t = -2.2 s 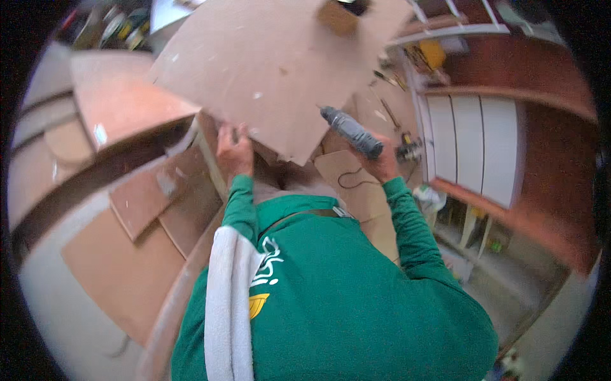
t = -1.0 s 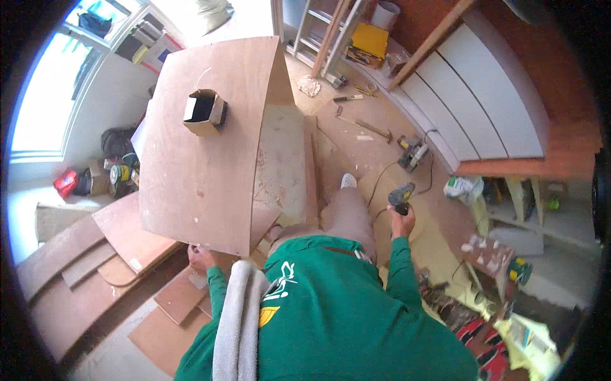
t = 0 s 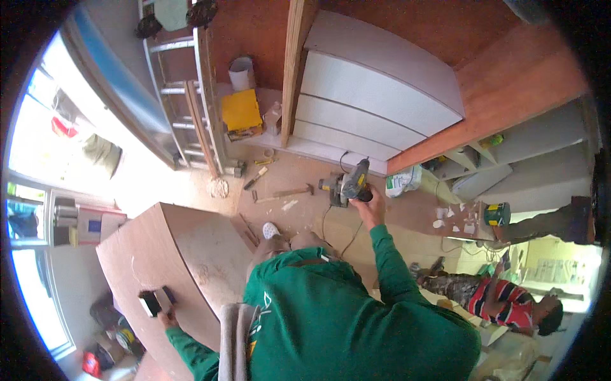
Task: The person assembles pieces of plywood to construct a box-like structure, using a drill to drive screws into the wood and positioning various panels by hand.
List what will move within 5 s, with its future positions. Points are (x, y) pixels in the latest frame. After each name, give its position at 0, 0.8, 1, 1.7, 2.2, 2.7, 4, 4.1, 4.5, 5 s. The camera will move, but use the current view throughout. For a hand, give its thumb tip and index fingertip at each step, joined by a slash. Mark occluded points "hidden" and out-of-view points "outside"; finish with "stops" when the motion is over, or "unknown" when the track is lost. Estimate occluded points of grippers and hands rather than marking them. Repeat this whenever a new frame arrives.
gray and yellow cordless drill: (356, 181) (410, 73) (394, 70) (407, 67) (407, 72) hidden hidden hidden hidden hidden
small open cardboard box: (156, 301) (308, 86) (336, 61) (359, 45) (359, 45) hidden hidden hidden hidden hidden
long narrow plywood strip: (244, 233) (244, 233) (244, 233) (244, 233) (244, 233) (244, 233) (278, 284) (278, 285) (284, 287) (279, 291)
thin rectangular plywood sheet: (344, 233) (344, 233) (344, 233) (344, 233) (344, 233) (344, 233) (344, 233) (344, 233) (329, 268) (344, 259)
left hand: (156, 302)/(158, 298) (299, 94)/(299, 88) (325, 80)/(322, 73) (328, 129)/(323, 120) (285, 309)/(283, 305) (316, 281)/(318, 279) (288, 279)/(292, 291) (286, 279)/(291, 291) (289, 278)/(290, 289) (314, 276)/(317, 281)
right hand: (352, 199)/(364, 186) (409, 86)/(421, 81) (390, 81)/(398, 77) (403, 75)/(411, 68) (320, 155)/(314, 153) (284, 192)/(280, 191) (261, 259)/(252, 274) (260, 259)/(252, 274) (261, 261)/(256, 269) (254, 270)/(251, 272)

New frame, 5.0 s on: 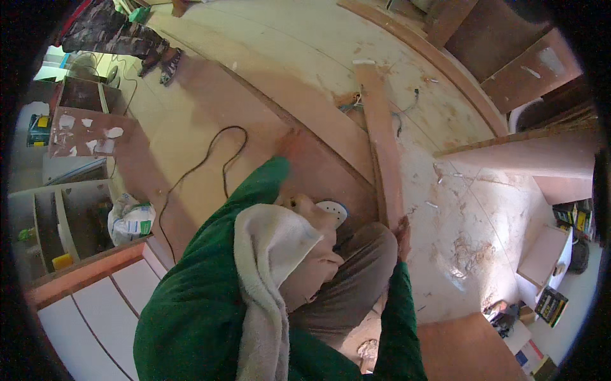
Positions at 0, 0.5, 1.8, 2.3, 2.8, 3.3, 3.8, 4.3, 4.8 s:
three-sided plywood box structure: (520, 262) (520, 262) (520, 262) (548, 309) (535, 286) (556, 284) (554, 242) (564, 219) (569, 238)
long narrow plywood strip: (385, 162) (356, 181) hidden hidden hidden (232, 218) stops
thin rectangular plywood sheet: (234, 152) (230, 172) stops
left hand: (306, 147)/(307, 134) (302, 174)/(304, 155) (415, 89)/(421, 59) (510, 132)/(505, 119) (504, 90)/(501, 76) unknown
right hand: (399, 226)/(405, 220) (337, 187)/(337, 153) (404, 378)/outside outside outside outside outside (511, 373)/(515, 375) (504, 378)/outside

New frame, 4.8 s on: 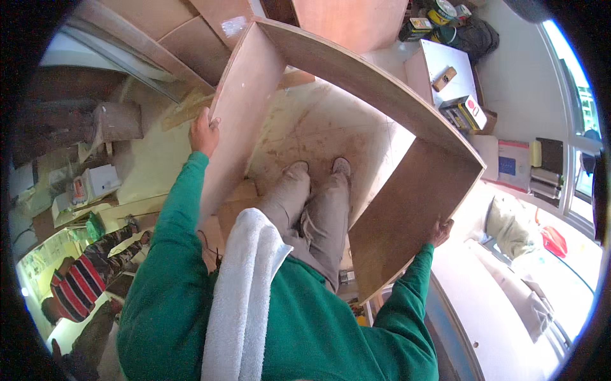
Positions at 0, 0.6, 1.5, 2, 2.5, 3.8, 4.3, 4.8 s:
three-sided plywood box structure: (358, 95) (336, 122) (259, 188) (235, 209) (230, 239) (306, 205) (322, 216) (330, 218)
left hand: (218, 120)/(207, 110) (189, 198)/(178, 189) (273, 308)/(264, 310) (312, 318)/(308, 321) (319, 312)/(316, 319) (401, 288)/(396, 297) (411, 286)/(407, 293) (426, 276)/(424, 283)
right hand: (440, 215)/(446, 221) (439, 208)/(446, 209) (393, 101)/(396, 95) (305, 86)/(305, 77) (249, 110)/(251, 98) (333, 90)/(325, 81) (348, 105)/(339, 96) (357, 97)/(352, 90)

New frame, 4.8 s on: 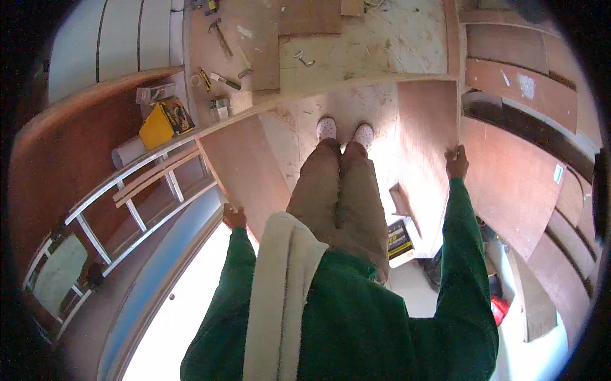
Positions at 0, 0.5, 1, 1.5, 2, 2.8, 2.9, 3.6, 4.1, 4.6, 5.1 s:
three-sided plywood box structure: (325, 90) (327, 97) (323, 99) (310, 104) (315, 98) (313, 91) (311, 96) (301, 94) (301, 91) (318, 92) (322, 90)
left hand: (240, 206)/(233, 205) (241, 204)/(230, 198) (230, 190)/(219, 184) (220, 203)/(213, 199) (233, 189)/(223, 182) (225, 177)/(213, 173) (230, 182)/(219, 177) (223, 189)/(213, 184) (219, 181)/(208, 177) (228, 181)/(215, 174) (223, 182)/(212, 176)
right hand: (449, 153)/(455, 151) (453, 147)/(463, 136) (455, 132)/(462, 122) (432, 126)/(437, 122) (455, 127)/(460, 121) (452, 118)/(460, 112) (452, 120)/(460, 116) (449, 122)/(457, 114) (444, 117)/(452, 113) (448, 120)/(457, 114) (448, 135)/(458, 123)

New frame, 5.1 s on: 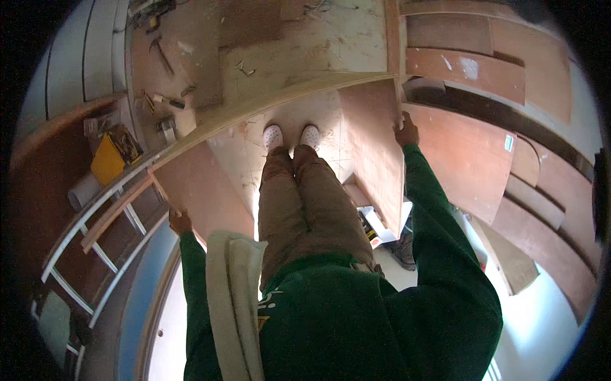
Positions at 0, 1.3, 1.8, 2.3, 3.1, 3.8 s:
three-sided plywood box structure: (272, 100) (325, 103) (317, 96) (324, 99) (330, 98) (328, 95)
left hand: (187, 204)/(176, 198) (369, 62)/(372, 60) (368, 64)/(367, 62) (380, 75)/(377, 67) (378, 86)/(380, 73) (375, 84)/(378, 72)
right hand: (400, 127)/(409, 114) (399, 202)/(393, 201) (395, 202)/(390, 200) (394, 202)/(385, 202) (391, 141)/(393, 131) (390, 140)/(394, 129)

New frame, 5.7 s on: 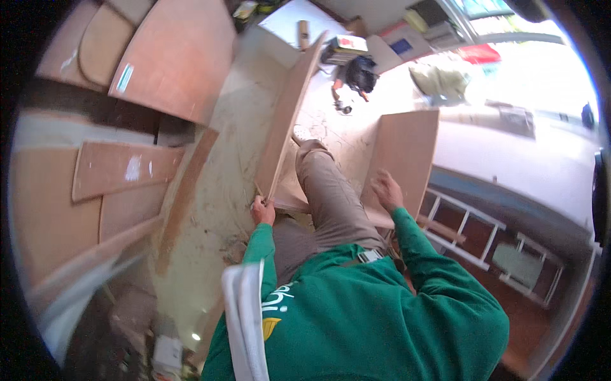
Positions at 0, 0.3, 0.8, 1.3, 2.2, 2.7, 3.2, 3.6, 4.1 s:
gray and yellow cordless drill: hidden hidden hidden hidden (412, 367) (413, 362) (413, 363) (394, 366) (309, 311)
left hand: (272, 199)/(266, 199) (267, 194)/(258, 195) (254, 197)/(252, 198) (242, 238)/(238, 239) (265, 230)/(264, 227) (256, 288)/(255, 284) (232, 296)/(231, 291) (239, 229)/(239, 222) (275, 185)/(275, 179)
right hand: (373, 185)/(380, 171) (384, 279)/(386, 277) (353, 288)/(354, 284) (317, 303)/(315, 301) (341, 347)/(345, 347) (400, 357)/(403, 362) (412, 358)/(412, 362) (385, 362)/(388, 358) (292, 290)/(296, 288)

